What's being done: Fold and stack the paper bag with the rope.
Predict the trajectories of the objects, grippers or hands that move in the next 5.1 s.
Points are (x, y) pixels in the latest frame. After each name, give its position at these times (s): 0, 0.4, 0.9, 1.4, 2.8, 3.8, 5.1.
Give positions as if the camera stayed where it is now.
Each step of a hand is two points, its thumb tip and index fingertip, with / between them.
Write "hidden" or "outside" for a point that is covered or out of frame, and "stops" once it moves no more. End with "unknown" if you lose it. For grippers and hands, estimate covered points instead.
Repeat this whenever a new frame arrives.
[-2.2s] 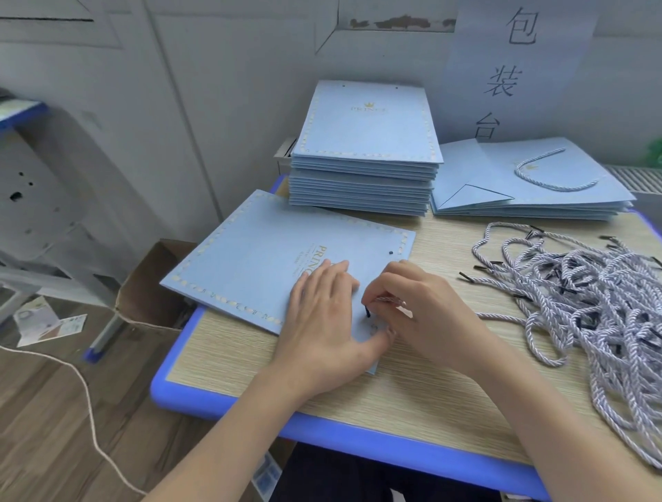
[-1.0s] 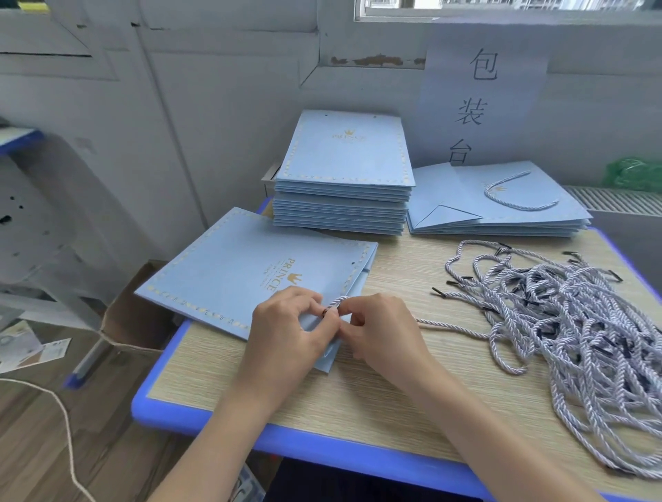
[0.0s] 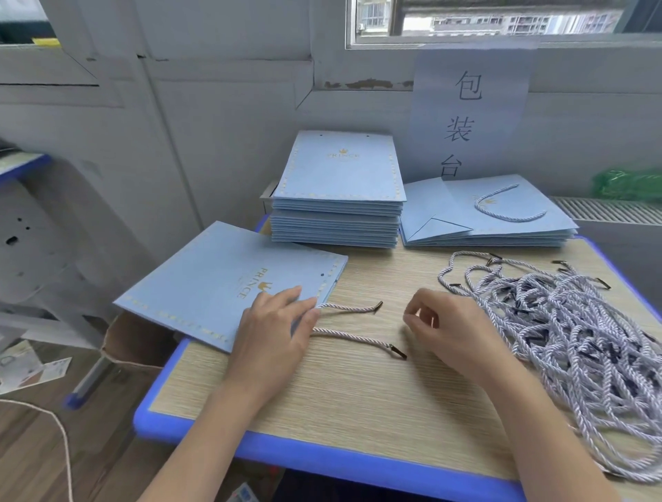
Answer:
light blue paper bag: (238, 290) (246, 311) (248, 311) (258, 318) (269, 301) (252, 294) (278, 317)
silver twisted rope handle: (321, 319) (327, 338) (322, 330) (331, 324) (328, 285) (328, 294) (334, 368)
left hand: (321, 308)/(319, 297) (351, 335)/(339, 318) (345, 340)/(335, 316) (353, 352)/(342, 330) (348, 287)/(328, 309) (315, 338)/(303, 333) (370, 370)/(366, 323)
right hand: (403, 313)/(403, 317) (385, 317)/(385, 316) (367, 312)/(365, 313) (351, 309)/(355, 309) (362, 292)/(363, 287) (380, 318)/(356, 293) (419, 301)/(420, 302)

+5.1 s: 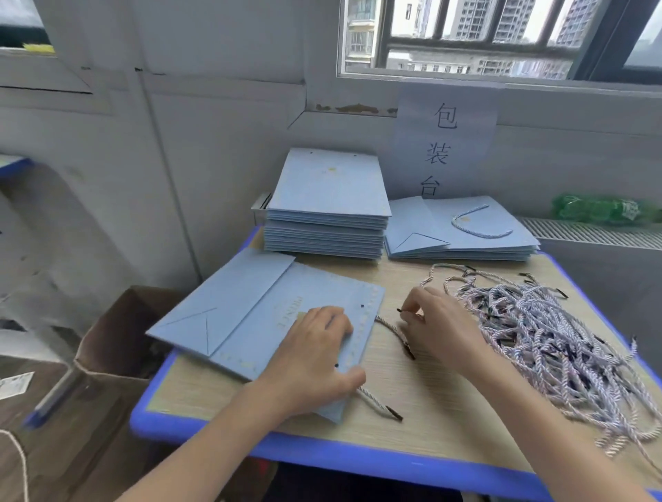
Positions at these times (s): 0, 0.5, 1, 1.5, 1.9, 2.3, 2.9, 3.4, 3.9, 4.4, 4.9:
light blue paper bag: (274, 321) (268, 308) (269, 306) (257, 304) (255, 304) (252, 303) (252, 304) (263, 336) (259, 336) (266, 321) (263, 312)
silver twisted rope handle: (440, 271) (412, 322) (402, 327) (364, 323) (367, 326) (314, 317) (325, 306) (341, 320) (332, 334) (338, 311) (337, 311)
left hand: (361, 368)/(355, 327) (341, 365)/(327, 318) (337, 359)/(324, 326) (305, 334)/(293, 349) (307, 331)/(295, 329) (325, 313)/(312, 296) (338, 309)/(320, 292) (363, 367)/(346, 324) (354, 344)/(337, 343) (342, 317)/(334, 332) (339, 319)/(329, 327)
right hand: (403, 308)/(403, 309) (322, 335)/(315, 340) (317, 347)/(308, 350) (327, 329)/(320, 339) (322, 337)/(337, 343) (383, 314)/(376, 322) (359, 329)/(361, 325) (352, 314)/(353, 316) (348, 315)/(348, 323) (355, 313)/(360, 316) (355, 305)/(374, 319)

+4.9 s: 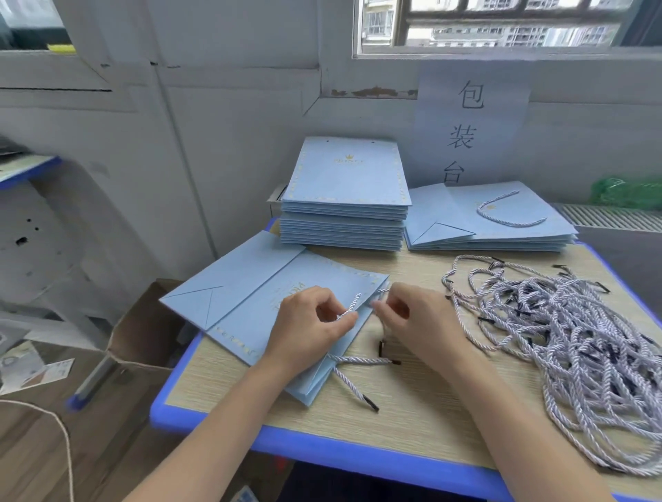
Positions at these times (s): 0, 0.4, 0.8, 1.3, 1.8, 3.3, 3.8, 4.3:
light blue paper bag: (277, 305) (292, 287) (364, 232) (378, 210) (373, 207) (360, 297) (366, 355) (361, 354)
silver twisted rope handle: (351, 385) (409, 306) (451, 154) (479, 179) (454, 204) hidden hidden hidden
silver twisted rope handle: (354, 304) (369, 222) (375, 113) (310, 165) (309, 178) (360, 289) (364, 348) (359, 346)
left hand: (356, 313)/(346, 321) (374, 225)/(361, 240) (385, 92)/(386, 100) (289, 185)/(288, 196) (295, 209)/(292, 215) (301, 163)/(306, 167) (314, 259)/(306, 246) (347, 280)/(341, 247)
right hand: (373, 298)/(393, 312) (374, 242)/(367, 251) (415, 103)/(422, 114) (492, 192)/(506, 211) (448, 212)/(451, 240) (461, 162)/(450, 161) (402, 267)/(397, 258) (351, 283)/(339, 250)

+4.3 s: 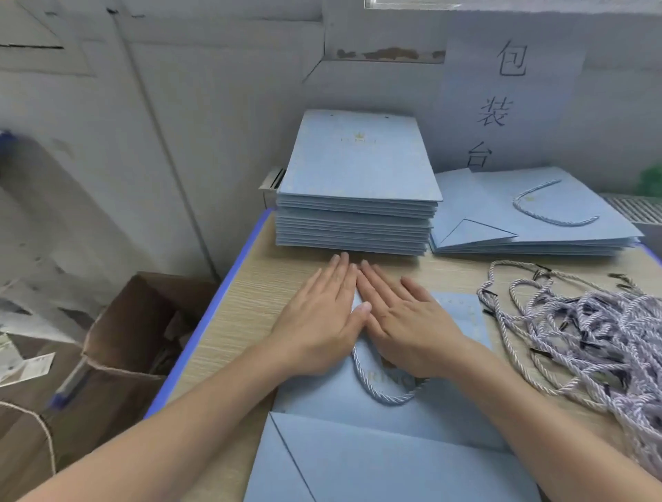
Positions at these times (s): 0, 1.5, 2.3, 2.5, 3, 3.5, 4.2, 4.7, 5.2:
light blue paper bag: (388, 409) (376, 407) (587, 69) (563, 108) (508, 202) (531, 202) stops
light blue paper bag: (360, 154) (360, 154) (360, 154) (360, 154) (360, 154) (360, 154) (360, 138) (347, 329) (331, 381)
silver twisted rope handle: (385, 398) (383, 398) outside (598, 91) (533, 202) (541, 204) stops
left hand: (362, 299)/(353, 255) (410, 309)/(402, 287) (563, 127)/(550, 80) (557, 182)/(542, 128) (502, 226)/(493, 221) (410, 167)/(402, 155) (303, 152)/(284, 147) (272, 291)/(296, 250) (454, 392)/(410, 329)
right hand: (372, 310)/(352, 260) (421, 318)/(407, 289) outside outside (585, 201)/(609, 197) (479, 170)/(470, 171) (425, 157)/(434, 144) (489, 265)/(486, 264) (512, 320)/(515, 329)

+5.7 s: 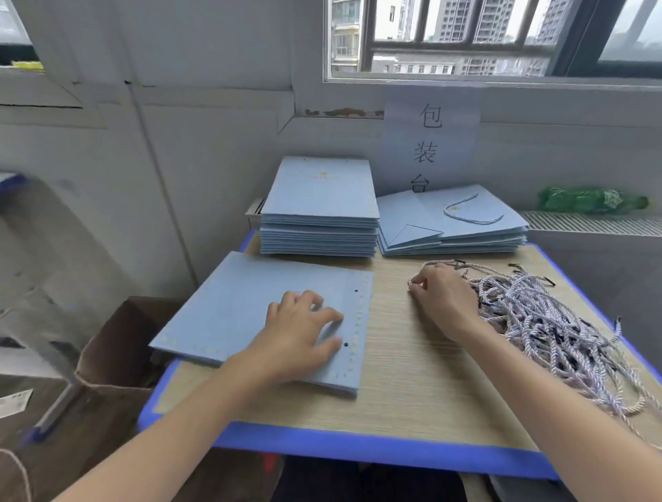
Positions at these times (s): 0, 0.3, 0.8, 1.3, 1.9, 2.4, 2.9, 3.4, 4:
light blue paper bag: (271, 316) (272, 313) (275, 311) (275, 310) (274, 311) (269, 308) (251, 307) (251, 308) (249, 319)
silver twisted rope handle: (465, 269) (424, 306) (429, 317) (436, 341) (416, 330) (390, 317) (329, 319) (334, 316) (320, 298)
silver twisted rope handle: hidden (365, 317) (350, 320) (378, 291) stops
left hand: (345, 335)/(346, 309) (370, 363)/(342, 323) (357, 359)/(342, 314) (360, 355)/(342, 314) (356, 356)/(339, 317) (327, 324)/(320, 346) (323, 342)/(319, 301) (341, 311)/(326, 287) (345, 336)/(328, 302)
right hand: (409, 280)/(417, 280) (367, 305)/(360, 305) (358, 318)/(352, 319) (349, 328)/(344, 337) (348, 340)/(324, 347) (332, 326)/(334, 337) (388, 321)/(399, 333) (382, 325)/(375, 318) (345, 292)/(333, 290)

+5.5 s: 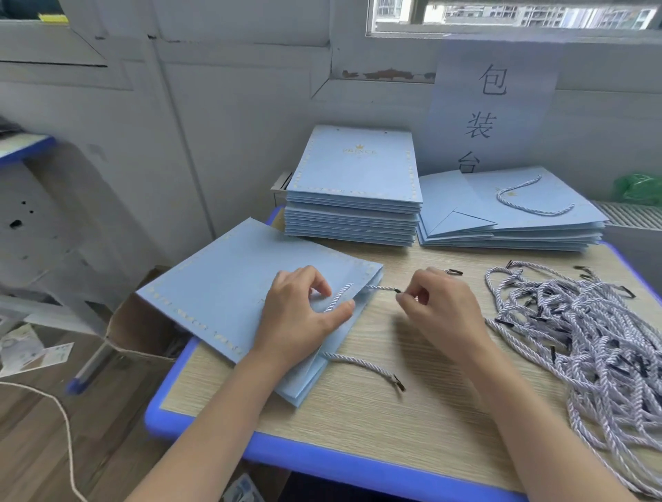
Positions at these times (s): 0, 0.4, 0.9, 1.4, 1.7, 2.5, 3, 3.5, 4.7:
light blue paper bag: (264, 298) (278, 301) (258, 279) (296, 264) (289, 319) (291, 304) (296, 306) (293, 303) (280, 299)
silver twisted rope handle: (338, 297) (345, 316) (344, 293) (429, 232) (413, 326) stops
silver twisted rope handle: (449, 272) (449, 272) (449, 272) (449, 272) (449, 272) (450, 302) (458, 308) (465, 314) (437, 326)
left hand: (352, 300)/(329, 296) (325, 342)/(322, 332) (308, 315)/(306, 312) (356, 260)/(372, 250) (413, 340)/(389, 309) (392, 350)/(366, 319) (389, 364)/(373, 305) (386, 355)/(364, 313) (358, 318)/(342, 319)
right hand: (400, 291)/(407, 300) (411, 286)/(421, 295) (357, 342)/(338, 308) (411, 186)/(408, 199) (412, 270)/(415, 290) (413, 271)/(414, 256) (424, 271)/(421, 273) (365, 331)/(356, 337) (353, 331)/(358, 339)

